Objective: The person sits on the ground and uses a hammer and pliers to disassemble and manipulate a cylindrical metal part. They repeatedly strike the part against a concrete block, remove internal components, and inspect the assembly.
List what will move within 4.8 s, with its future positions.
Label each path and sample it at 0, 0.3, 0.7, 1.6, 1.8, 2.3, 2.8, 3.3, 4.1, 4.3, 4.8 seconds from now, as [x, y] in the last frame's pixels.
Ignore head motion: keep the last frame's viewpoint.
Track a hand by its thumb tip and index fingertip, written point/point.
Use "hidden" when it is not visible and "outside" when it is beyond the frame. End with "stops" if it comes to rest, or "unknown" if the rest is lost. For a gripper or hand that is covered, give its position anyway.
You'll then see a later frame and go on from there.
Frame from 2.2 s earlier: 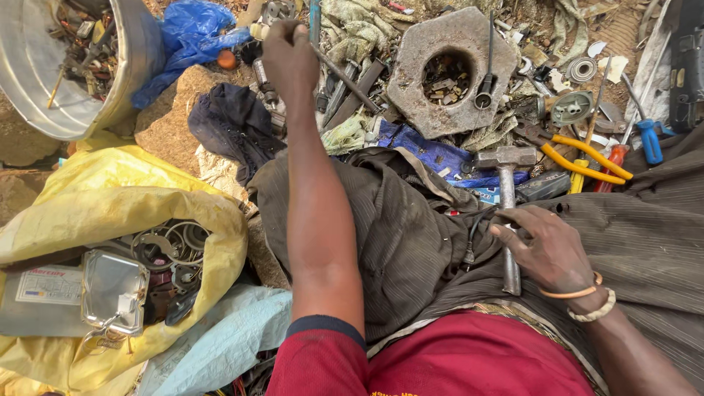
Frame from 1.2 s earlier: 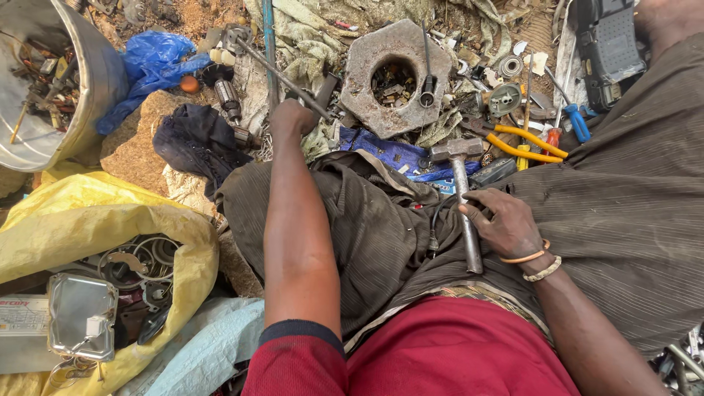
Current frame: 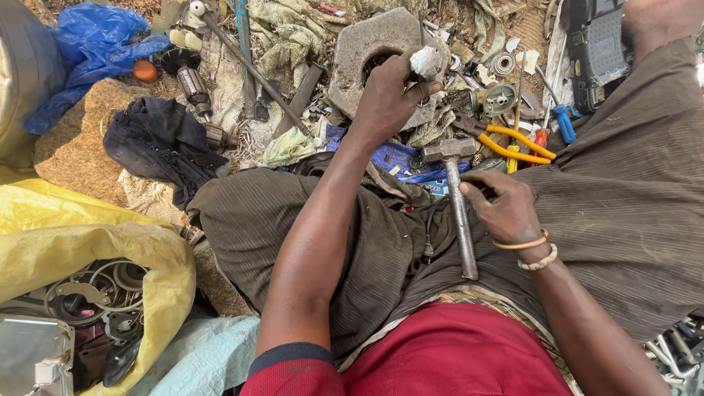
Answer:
steel-handled hammer: [454, 185] [454, 185] [454, 185] [462, 181] [486, 179] [545, 131] [517, 137] [569, 110] [528, 156] [494, 186] [463, 209]
steel chisel: [425, 64] [421, 69] [439, 81] [469, 83] [468, 83] [461, 81] [459, 82] [466, 77] [433, 48] [421, 37] [416, 84]
thin black rod with cylindrical end: [421, 33] [421, 33] [421, 33] [421, 33] [421, 33] [421, 33] [421, 33] [421, 33] [421, 33] [421, 33] [439, 48]
left hand: [440, 87]/[428, 58] [436, 90]/[427, 56] [445, 99]/[444, 62] [454, 96]/[466, 75] [453, 95]/[463, 79] [452, 96]/[460, 79] [450, 90]/[452, 76] [455, 96]/[454, 83] [436, 72]/[430, 60] [430, 64]/[418, 59] [431, 106]/[415, 81]
right hand: [461, 187]/[464, 176] [457, 210]/[462, 198] [451, 214]/[456, 200] [454, 188]/[455, 180] [479, 196]/[485, 177] [524, 169]/[533, 150] [498, 159]/[509, 156] [540, 140]/[558, 137] [498, 196]/[512, 196] [477, 218]/[486, 214] [470, 171]/[472, 168]

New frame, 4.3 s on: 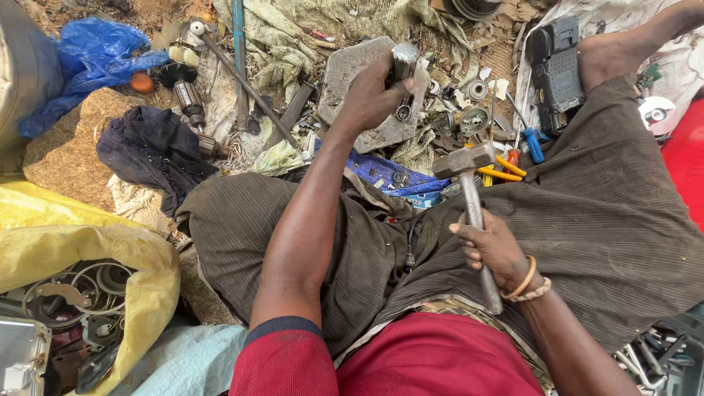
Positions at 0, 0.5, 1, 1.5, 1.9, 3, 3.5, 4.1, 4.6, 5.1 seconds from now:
steel-handled hammer: [471, 198] [443, 222] stops
steel chisel: [403, 62] [409, 96] [443, 129] [431, 171] [432, 172] hidden [367, 166] [314, 174] [326, 174] [326, 174]
thin black rod with cylindrical end: [404, 108] [407, 75] [441, 137] [417, 191] hidden hidden hidden [396, 173] [396, 173] [410, 164]
small metal bushing: hidden hidden hidden [413, 139] [429, 147] outside hidden hidden hidden hidden
left hand: [411, 86]/[401, 81] [412, 124]/[398, 101] [434, 145]/[424, 137] [408, 150]/[407, 127] [422, 149]/[419, 142] [416, 192]/[424, 186] [431, 188]/[437, 181] [361, 185]/[362, 179] [352, 153]/[352, 150] [350, 110]/[337, 103]
right hand: [456, 228]/[464, 225] [449, 183]/[451, 182] [453, 142]/[456, 129] [422, 186]/[424, 171] [428, 162]/[438, 141] outside [384, 132]/[377, 115] [476, 178]/[482, 166] [432, 136]/[448, 125] [413, 158]/[414, 160]

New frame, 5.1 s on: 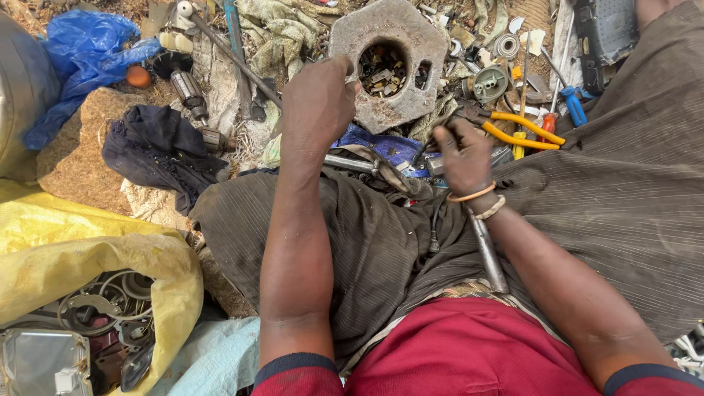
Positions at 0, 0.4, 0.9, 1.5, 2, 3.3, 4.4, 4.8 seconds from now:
steel-handled hammer: [477, 222] [477, 222] [477, 222] [477, 222] [477, 222] [477, 222] [477, 222] [465, 195]
thin black rod with cylindrical end: [431, 139] [472, 102] [304, 197] [74, 327] stops
cast metal housing with cylindrical tube: [487, 85] [487, 85] [487, 85] [482, 82] [513, 103] [548, 110] [394, 71] [408, 60]
small yellow plastic piece: hidden hidden hidden hidden hidden [527, 151] [514, 73] [514, 73]
left hand: [361, 86]/[347, 78] [445, 141]/[429, 126] [408, 95]/[408, 95] [374, 100]/[360, 95] [445, 69]/[451, 70] [493, 147]/[494, 123] [407, 70]/[384, 53] [406, 58]/[393, 37]
right hand: [435, 132]/[436, 134] [493, 92]/[499, 85] [326, 198]/[328, 162] [464, 101]/[500, 50] [491, 143]/[551, 71] [541, 150]/[588, 72] [455, 141]/[469, 108] [452, 208]/[471, 187]

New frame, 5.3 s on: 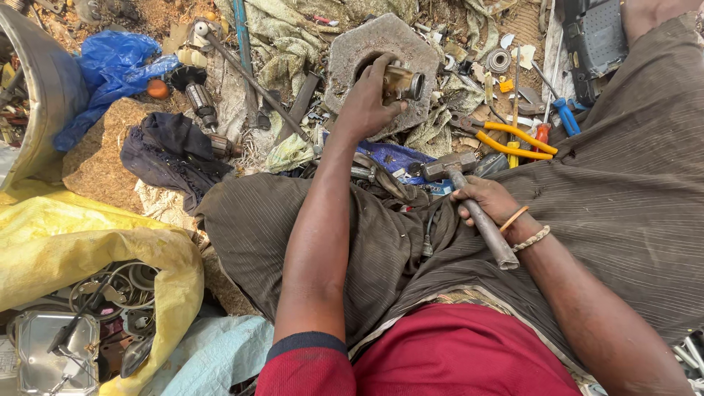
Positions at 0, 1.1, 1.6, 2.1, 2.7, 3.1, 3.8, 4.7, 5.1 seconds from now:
steel-handled hammer: [471, 201] [551, 32] [649, 31] [661, 31] [618, 12] [516, 21] [451, 87] [492, 147] [511, 107]
cast metal housing with cylindrical tube: [400, 85] [414, 80] [416, 82] [413, 80] [409, 78] [408, 74] [408, 83] [412, 91] [407, 85]
left hand: [410, 109]/[391, 52] [419, 107]/[396, 61] [424, 112]/[400, 63] [424, 110]/[396, 70] [429, 109]/[394, 78] [429, 105]/[395, 72] [428, 115]/[400, 72] [411, 122]/[402, 63] [412, 116]/[396, 66]
right hand: [457, 190]/[455, 191] [520, 80]/[559, 34] [561, 51]/[588, 16] [583, 70]/[596, 54] [568, 45]/[575, 58] [501, 66]/[524, 66] [472, 76]/[490, 78] [469, 172]/[480, 171] [492, 137]/[499, 143]

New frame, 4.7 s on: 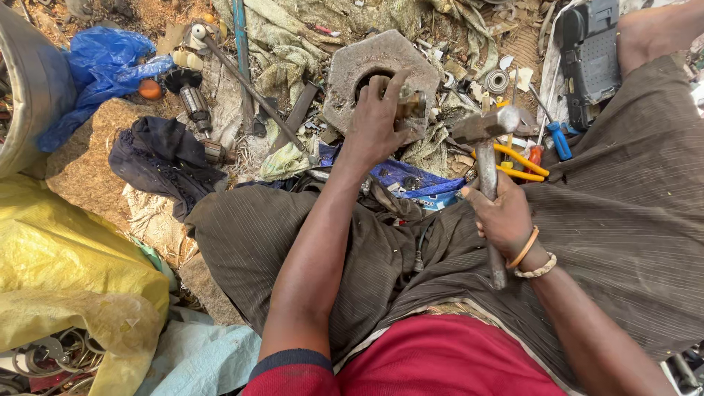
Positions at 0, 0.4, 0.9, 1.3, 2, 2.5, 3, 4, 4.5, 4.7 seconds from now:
steel-handled hammer: [486, 167] [509, 136] [484, 162] [475, 162] [498, 120] [553, 113] [474, 169] [446, 219] stops
cast metal housing with cylindrical tube: [409, 105] [404, 99] [405, 105] [396, 110] [399, 118] [397, 121] [380, 136] [407, 136] [407, 100] [408, 112]
left hand: [407, 135]/[401, 77] [408, 130]/[395, 79] [406, 96]/[392, 82] [387, 130]/[388, 95] [374, 123]/[381, 101] [374, 128]/[379, 109] [376, 155]/[377, 113] [407, 171]/[398, 123] [381, 126]/[399, 90] [392, 132]/[411, 89]
right hand: [463, 189]/[473, 189] [488, 162]/[494, 166] [470, 177]/[473, 187] [461, 177]/[463, 183] [481, 147]/[487, 155] [519, 145]/[517, 155] [462, 191]/[470, 194] [427, 165]/[447, 141] [421, 124]/[414, 112] [422, 141]/[404, 124]

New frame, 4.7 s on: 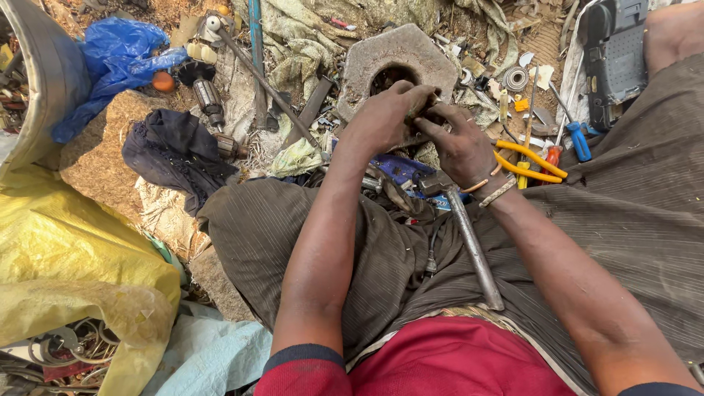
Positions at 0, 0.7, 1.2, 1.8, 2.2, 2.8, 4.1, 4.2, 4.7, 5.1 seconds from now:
cast metal housing with cylindrical tube: [425, 108] [416, 100] [455, 127] [460, 144] [455, 157] [454, 132] [452, 101] [452, 100] [464, 106] hidden
long steel rod with end fitting: [265, 85] [265, 85] [265, 85] [265, 85] [265, 85] [265, 85] [269, 39] [280, 30] [433, 65] [452, 68]
left hand: [407, 128]/[429, 84] [428, 111]/[414, 79] [438, 114]/[448, 90] [454, 204]/[470, 100] [450, 216]/[477, 129] [448, 152]/[446, 112] [288, 43]/[280, 34] [308, 37]/[285, 13] [455, 65]/[450, 37] [473, 72]/[468, 51]
right hand: [438, 138]/[421, 121] [456, 222]/[465, 203] [469, 186]/[484, 164] [480, 161]/[480, 141] [470, 165]/[471, 144] [431, 149]/[470, 104] [437, 125]/[452, 83] [437, 125]/[454, 76] [439, 119]/[450, 88] [434, 115]/[446, 90]

